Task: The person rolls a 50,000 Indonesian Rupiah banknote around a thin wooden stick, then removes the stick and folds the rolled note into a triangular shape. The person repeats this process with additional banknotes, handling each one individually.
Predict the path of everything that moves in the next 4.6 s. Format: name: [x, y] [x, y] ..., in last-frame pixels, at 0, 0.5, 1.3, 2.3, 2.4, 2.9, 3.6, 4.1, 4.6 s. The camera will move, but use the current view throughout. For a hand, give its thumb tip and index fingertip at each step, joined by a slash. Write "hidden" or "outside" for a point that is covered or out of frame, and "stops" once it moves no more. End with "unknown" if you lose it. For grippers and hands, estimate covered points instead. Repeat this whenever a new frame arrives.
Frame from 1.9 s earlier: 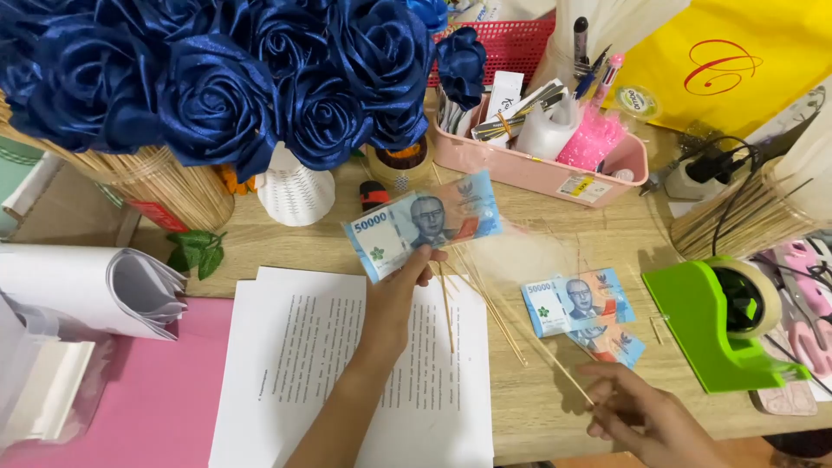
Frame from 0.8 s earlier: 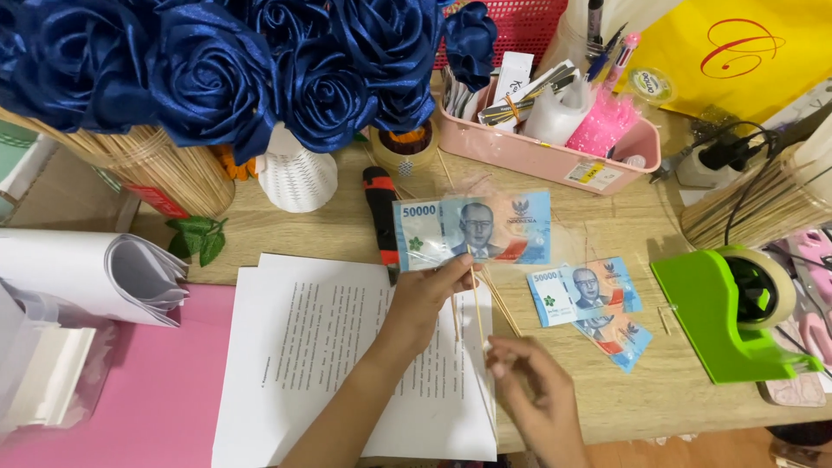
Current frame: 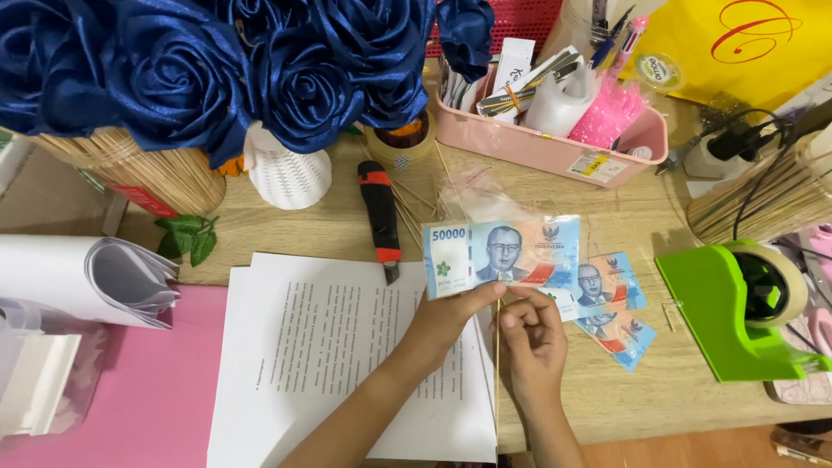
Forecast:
blue 50,000 rupiah banknote: [502, 256] [521, 278] [542, 275] [501, 268] [505, 270] [494, 304] [489, 309] [500, 303] [519, 275]
thin wooden stick: [498, 358] [506, 368] [474, 357] [503, 380] [503, 382] [529, 396] [539, 409] [526, 398] [504, 386]
left hand: [502, 285]/[497, 273] [522, 303]/[525, 286] [479, 271]/[470, 240] [470, 262]/[510, 271] [454, 247]/[509, 280] [481, 283]/[460, 299] [461, 298]/[492, 276] [421, 256]/[493, 269] [526, 308]/[516, 329]
right hand: [507, 314]/[513, 291] [529, 301]/[527, 313] [543, 320]/[548, 316] [497, 308]/[500, 291] [497, 309]/[501, 288] [515, 359]/[508, 332] [518, 379]/[503, 348] [522, 341]/[518, 331] [521, 324]/[519, 322]

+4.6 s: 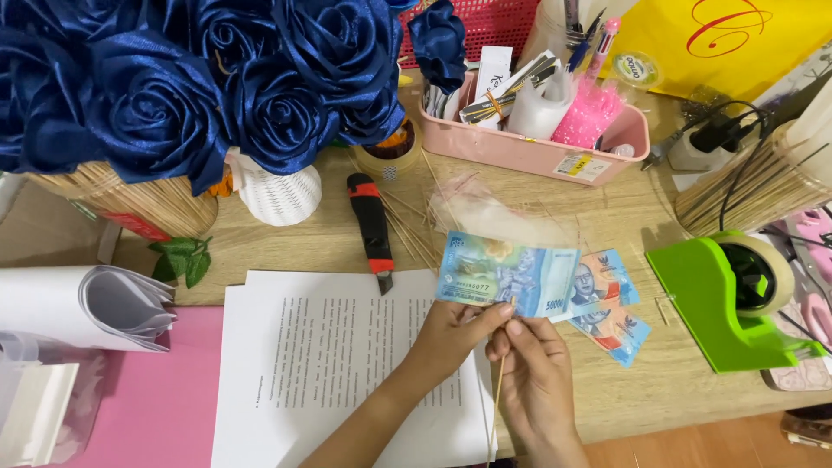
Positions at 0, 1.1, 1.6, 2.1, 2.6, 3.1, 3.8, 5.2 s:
blue 50,000 rupiah banknote: [507, 277] [533, 325] [542, 315] [641, 268] [544, 310] [538, 304] [537, 298] [521, 292]
thin wooden stick: [498, 387] [446, 396] [452, 399] [502, 279] [421, 297] [417, 285] [415, 293] [399, 277]
left hand: [514, 309]/[506, 330] [519, 344]/[518, 317] [528, 361]/[525, 333] [456, 273]/[475, 254] [519, 320]/[515, 316] [512, 308]/[506, 310] [513, 305]/[511, 307] [496, 297]/[492, 302]
right hand: [512, 325]/[510, 323] [520, 350]/[514, 343] [526, 337]/[539, 340] [626, 279]/[632, 263] [520, 326]/[521, 307] [514, 314]/[523, 312] [525, 319]/[530, 317] [825, 371]/[823, 374]

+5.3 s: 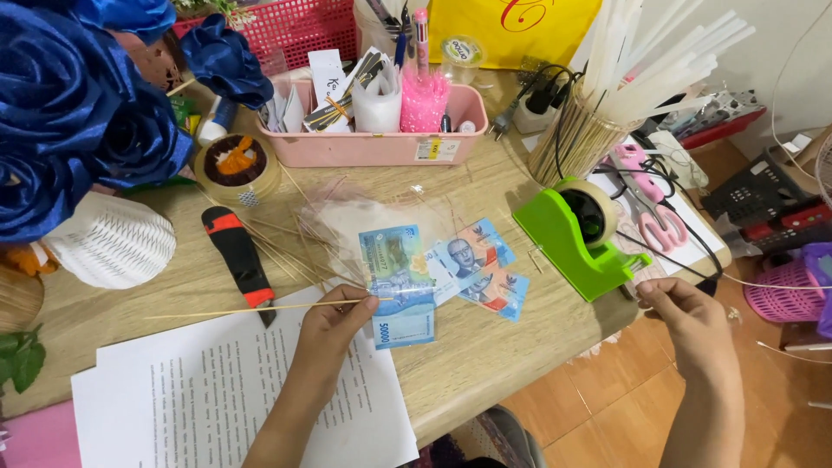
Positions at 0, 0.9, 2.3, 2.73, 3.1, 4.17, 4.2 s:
blue 50,000 rupiah banknote: [398, 286] [400, 289] [369, 271] [365, 271] [367, 270] [389, 283] [390, 283]
thin wooden stick: [266, 308] [286, 306] [266, 323] [263, 332] [264, 342] [280, 320] [282, 320]
left hand: [375, 298]/[375, 304] [378, 297]/[377, 307] [360, 289]/[357, 305] [357, 288]/[352, 308] [359, 291]/[354, 311] [373, 302]/[362, 312] [375, 303]/[363, 313]
right hand: [643, 285]/[641, 292] [646, 285]/[649, 284] [379, 299]/[379, 294] [372, 297]/[373, 295] [372, 297]/[376, 297] [406, 298]/[399, 295] [402, 302]/[396, 297]

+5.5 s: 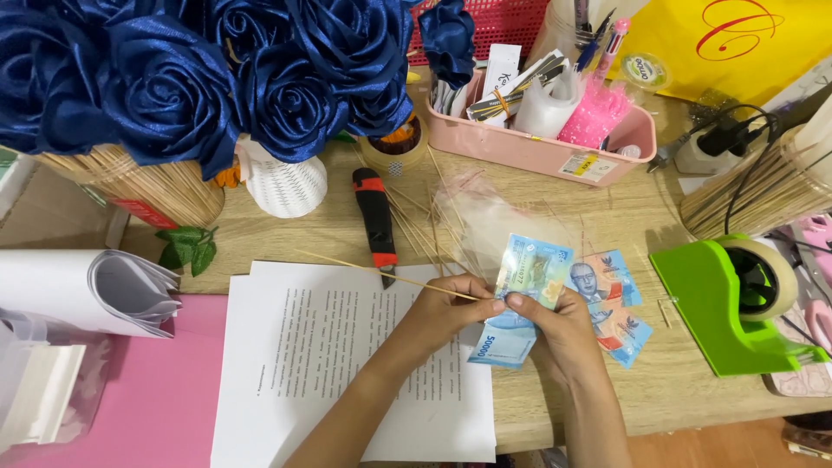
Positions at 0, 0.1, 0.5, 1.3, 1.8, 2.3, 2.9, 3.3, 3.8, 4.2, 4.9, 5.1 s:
blue 50,000 rupiah banknote: [521, 302] [521, 303] [523, 330] [524, 345] [519, 325] [521, 326] [528, 327] [528, 329] [528, 329] [526, 325] stops
thin wooden stick: [410, 282] [409, 283] [423, 278] [431, 272] [434, 274] [437, 277] [436, 279] [436, 274] [435, 281] [437, 281] [430, 277] [429, 276]
left hand: [505, 303]/[495, 311] [505, 304]/[495, 310] [501, 327]/[501, 322] [516, 318]/[529, 309] [509, 302]/[519, 295] [507, 302]/[515, 290] [508, 300]/[518, 287] [507, 300]/[519, 294] [512, 308]/[525, 295] [507, 302]/[518, 287] stops
right hand: [510, 300]/[512, 289] [510, 300]/[512, 288] [536, 308]/[538, 292] [570, 321]/[553, 337] [549, 332]/[556, 330] [544, 323]/[557, 336] [557, 326]/[567, 349] [563, 328]/[574, 347] [561, 327]/[559, 331] [553, 323]/[563, 338] [555, 326]/[557, 328] [552, 327]/[554, 329]

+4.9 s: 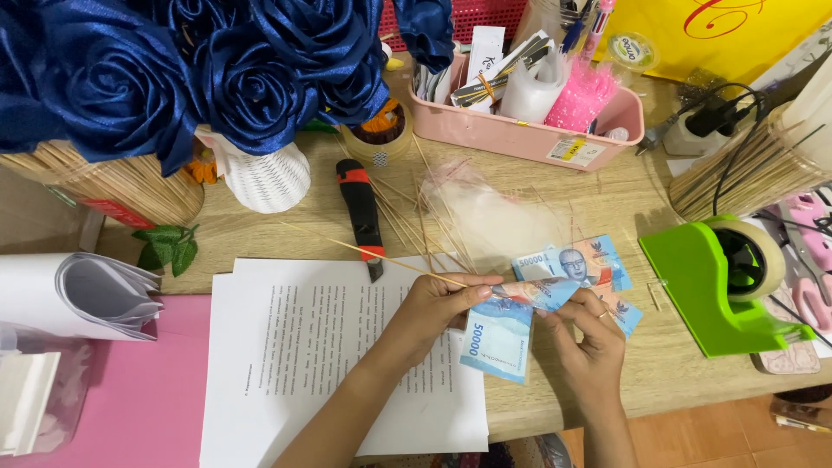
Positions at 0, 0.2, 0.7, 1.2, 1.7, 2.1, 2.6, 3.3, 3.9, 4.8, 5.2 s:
blue 50,000 rupiah banknote: [510, 315] [509, 315] [503, 312] [503, 333] [502, 329] [501, 326] [502, 332] [500, 344] [507, 352] [502, 342] [498, 341]
thin wooden stick: [416, 269] [415, 268] [420, 266] [431, 270] [429, 265] [433, 270] [432, 269] [421, 266] [419, 266] [417, 257] [413, 255]
left hand: [490, 292]/[502, 279] [490, 291]/[501, 279] [486, 285]/[499, 275] [489, 300]/[505, 287] [490, 297]/[504, 285] [488, 296]/[500, 282] [489, 299]/[504, 288] [487, 309]/[503, 299] [504, 322]/[518, 315] [500, 309]/[511, 304] [495, 310]/[507, 301]
right hand: [543, 314]/[546, 316] [541, 315]/[543, 317] [749, 328]/[750, 303] [784, 311]/[782, 323] [812, 327]/[819, 338] [781, 356]/[780, 360] [770, 389]/[763, 400] [576, 350]/[558, 318] [540, 357]/[540, 315] [536, 348]/[526, 340] [536, 349]/[535, 356]

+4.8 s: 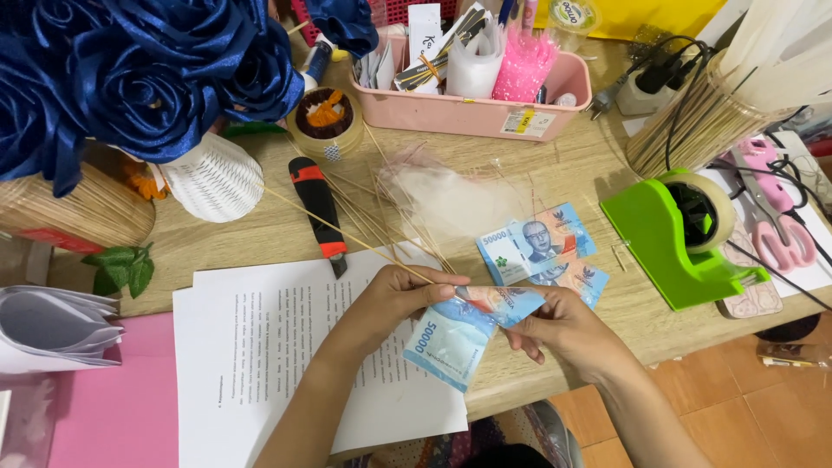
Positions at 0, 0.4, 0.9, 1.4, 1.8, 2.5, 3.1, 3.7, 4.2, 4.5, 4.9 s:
blue 50,000 rupiah banknote: [465, 322] [462, 322] [462, 326] [461, 330] [461, 327] [462, 322] [461, 315] [465, 319] [476, 319] [460, 278] [469, 273]
thin wooden stick: [370, 248] [367, 247] [372, 249] [377, 245] [377, 248] [376, 249] [375, 253] [380, 256] [382, 259] [364, 258] [342, 272]
left hand: [456, 290]/[471, 283] [452, 291]/[467, 281] [454, 294]/[471, 285] [455, 298]/[471, 289] [449, 290]/[468, 281] [449, 286]/[468, 280] [448, 280]/[469, 274] [449, 282]/[474, 277] [448, 282]/[474, 279] [429, 258]/[447, 243] [436, 260]/[449, 241]
right hand: [500, 324]/[491, 317] [501, 325]/[501, 332] [511, 330]/[499, 319] [507, 336]/[492, 329] [507, 334]/[499, 330] [509, 322]/[518, 324] [511, 317]/[515, 300] [501, 310]/[506, 320] [513, 313]/[518, 322] [520, 318]/[512, 305] [461, 325]/[452, 309]

